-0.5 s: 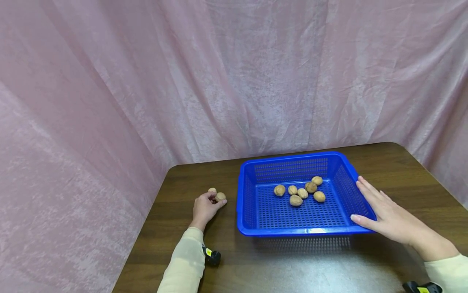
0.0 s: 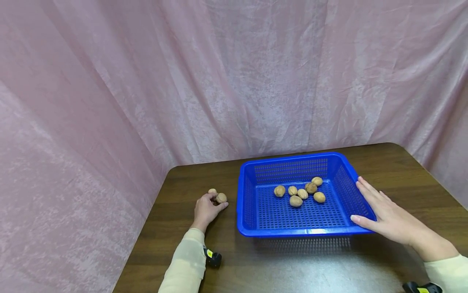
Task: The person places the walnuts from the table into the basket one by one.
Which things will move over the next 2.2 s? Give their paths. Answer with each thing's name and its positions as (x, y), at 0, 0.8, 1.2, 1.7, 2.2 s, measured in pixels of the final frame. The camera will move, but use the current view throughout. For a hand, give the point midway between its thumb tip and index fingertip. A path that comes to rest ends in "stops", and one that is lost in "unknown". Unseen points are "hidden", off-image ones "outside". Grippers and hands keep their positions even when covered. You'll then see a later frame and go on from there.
tan walnut: (222, 198) (220, 195) (224, 183) (254, 169) (285, 156)
left hand: (221, 199) (220, 195) (226, 183) (255, 169) (286, 159)

